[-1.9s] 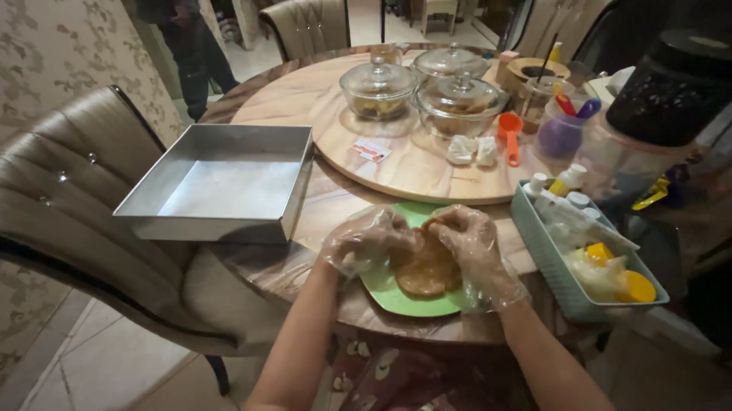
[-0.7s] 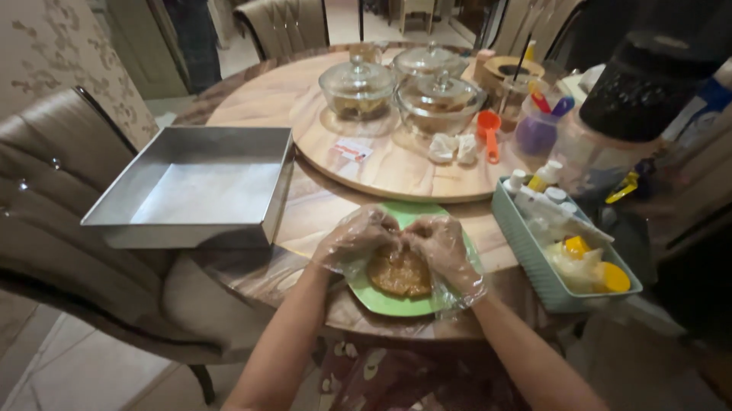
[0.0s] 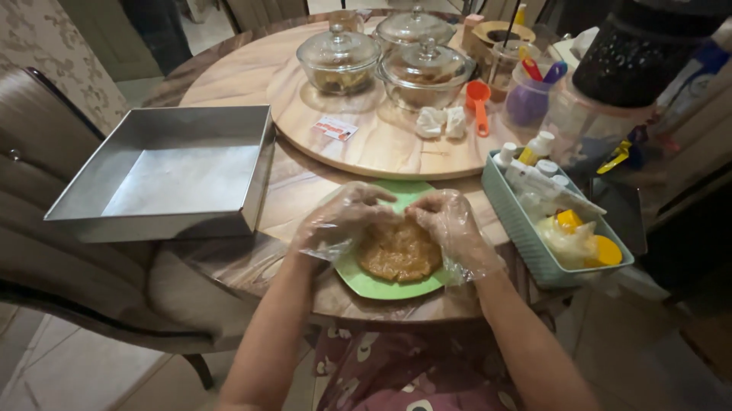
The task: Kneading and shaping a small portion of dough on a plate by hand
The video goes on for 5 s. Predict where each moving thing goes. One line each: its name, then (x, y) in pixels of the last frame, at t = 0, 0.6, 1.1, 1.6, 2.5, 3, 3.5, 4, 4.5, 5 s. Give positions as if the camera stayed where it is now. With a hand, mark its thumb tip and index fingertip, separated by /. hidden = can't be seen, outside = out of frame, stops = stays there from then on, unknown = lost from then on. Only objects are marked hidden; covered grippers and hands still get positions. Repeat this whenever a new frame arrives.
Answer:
brown dough: (399, 248) (387, 256) (380, 251) (378, 249) (392, 249) (403, 247) (408, 240) (401, 248) (399, 252) (401, 255)
left hand: (403, 223)/(405, 212) (370, 249)/(374, 235) (361, 235)/(361, 238) (358, 241)/(361, 243) (373, 246)/(372, 250) (360, 248)/(360, 231) (383, 266)/(395, 250) (387, 240)/(404, 231) (365, 287)/(360, 304) (401, 240)/(413, 243)
right hand: (404, 213)/(404, 211) (378, 253)/(372, 239) (380, 255)/(360, 252) (372, 248)/(374, 235) (395, 264)/(397, 256) (399, 216)/(394, 220) (448, 231)/(432, 228) (406, 259)/(406, 263) (387, 243)/(392, 247) (413, 232)/(413, 233)

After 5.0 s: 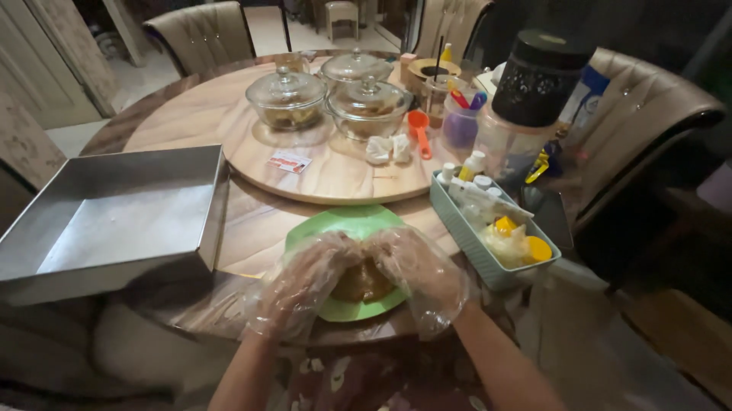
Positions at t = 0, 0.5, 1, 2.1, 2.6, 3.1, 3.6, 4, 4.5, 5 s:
brown dough: (363, 275) (364, 270) (363, 269) (357, 261) (357, 263) (349, 247) (346, 251) (351, 251) (353, 260) (352, 259)
left hand: (361, 260)/(372, 262) (331, 265)/(350, 266) (349, 253)/(356, 246) (345, 250)/(338, 242) (337, 235)/(338, 224) (338, 228)/(339, 224) (345, 227)/(346, 228) (354, 229)/(350, 231) (353, 232)/(355, 233) (363, 242)/(365, 222)
right hand: (371, 251)/(372, 252) (374, 254)/(366, 250) (374, 252)/(379, 255) (357, 254)/(359, 236) (350, 247)/(352, 228) (348, 217)/(348, 212) (337, 223)/(340, 220) (363, 212)/(359, 212) (351, 224)/(350, 217) (351, 234)/(344, 217)

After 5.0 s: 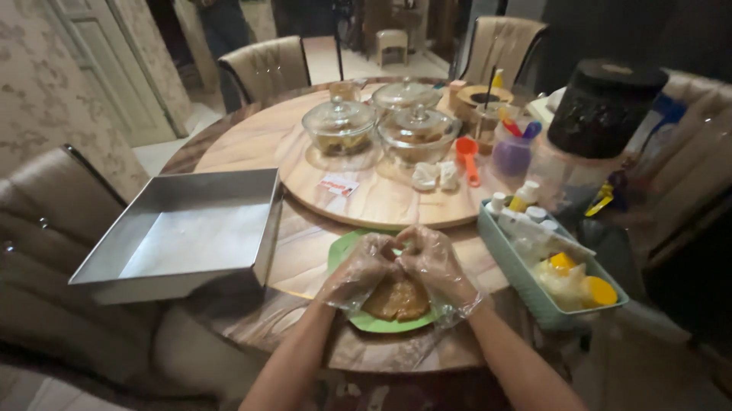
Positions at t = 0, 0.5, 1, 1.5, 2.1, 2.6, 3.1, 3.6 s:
brown dough: (397, 293) (398, 290) (398, 285) (399, 269) (392, 266) (391, 285) (397, 287) (397, 285)
left hand: (409, 276)/(411, 255) (398, 297)/(406, 249) (395, 289)/(412, 244) (405, 285)/(409, 261) (403, 249)/(403, 252) (398, 252)/(402, 260) (415, 264)/(409, 262) (404, 258)/(408, 251)
right hand: (397, 267)/(391, 249) (416, 250)/(413, 247) (397, 285)/(395, 260) (393, 257)/(397, 241) (406, 247)/(406, 239) (396, 250)/(396, 247) (406, 243)/(400, 235) (420, 233)/(417, 232)

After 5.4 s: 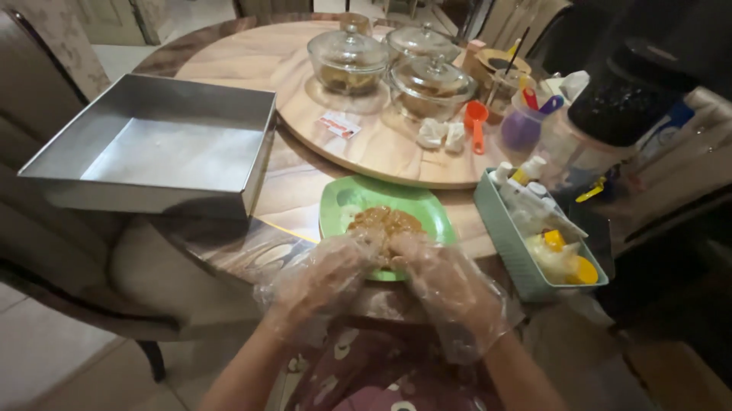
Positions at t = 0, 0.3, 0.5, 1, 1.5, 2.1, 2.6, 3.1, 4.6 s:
left hand: (350, 268)/(380, 248) (363, 256)/(377, 246) (358, 257)/(370, 243) (366, 225)/(379, 211) (355, 217)/(364, 202) (343, 239)/(350, 225) (381, 228)/(376, 216) (380, 231)/(369, 209) (386, 228)/(392, 200)
right hand: (415, 275)/(399, 272) (384, 247)/(382, 250) (403, 216)/(399, 221) (420, 229)/(409, 217) (408, 232)/(404, 222) (432, 231)/(429, 219) (398, 234)/(415, 221) (404, 221)/(422, 186) (384, 222)/(401, 166)

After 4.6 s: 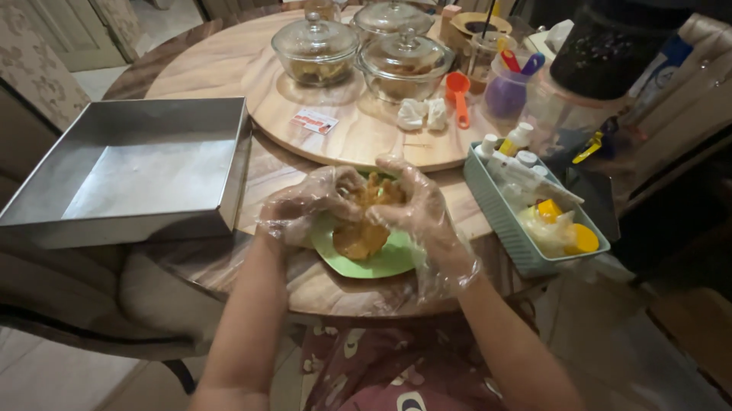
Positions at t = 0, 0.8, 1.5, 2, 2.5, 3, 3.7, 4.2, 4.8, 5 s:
left hand: (368, 224)/(373, 192) (379, 223)/(387, 194) (392, 210)/(388, 199) (388, 206)/(386, 203) (379, 207)/(382, 201) (380, 207)/(381, 198) (369, 235)/(382, 208) (372, 231)/(386, 207) (382, 195)/(384, 195) (383, 201)/(385, 197)
right hand: (363, 218)/(374, 158) (381, 221)/(374, 189) (378, 219)/(377, 203) (392, 218)/(388, 205) (387, 220)/(391, 214) (385, 222)/(389, 219) (393, 216)/(394, 210) (381, 222)/(380, 217) (392, 230)/(389, 213) (389, 223)/(388, 210)

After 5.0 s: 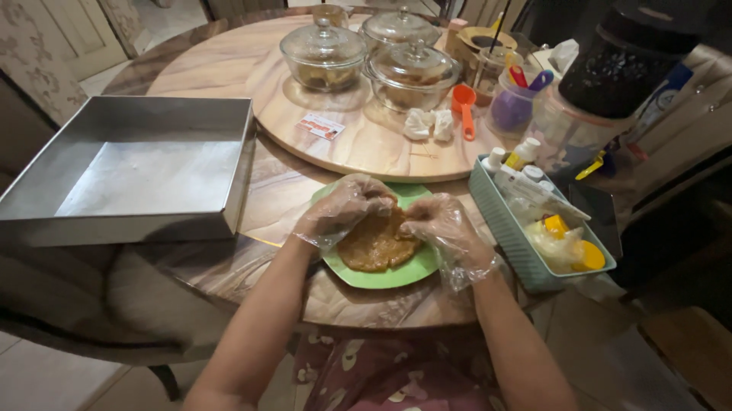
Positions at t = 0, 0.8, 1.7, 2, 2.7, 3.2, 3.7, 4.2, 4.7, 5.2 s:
left hand: (395, 208)/(396, 204) (394, 219)/(399, 215) (388, 225)/(392, 201) (379, 223)/(381, 202) (377, 228)/(380, 214) (360, 255)/(359, 224) (350, 261)/(358, 231) (370, 267)/(360, 241) (370, 252)/(373, 216) (380, 234)/(374, 193)
right hand: (400, 230)/(399, 217) (397, 228)/(393, 219) (393, 223)/(392, 212) (384, 227)/(383, 219) (371, 233)/(383, 226) (384, 241)/(388, 228) (391, 224)/(383, 217) (387, 245)/(387, 231) (397, 231)/(390, 214) (405, 207)/(396, 216)

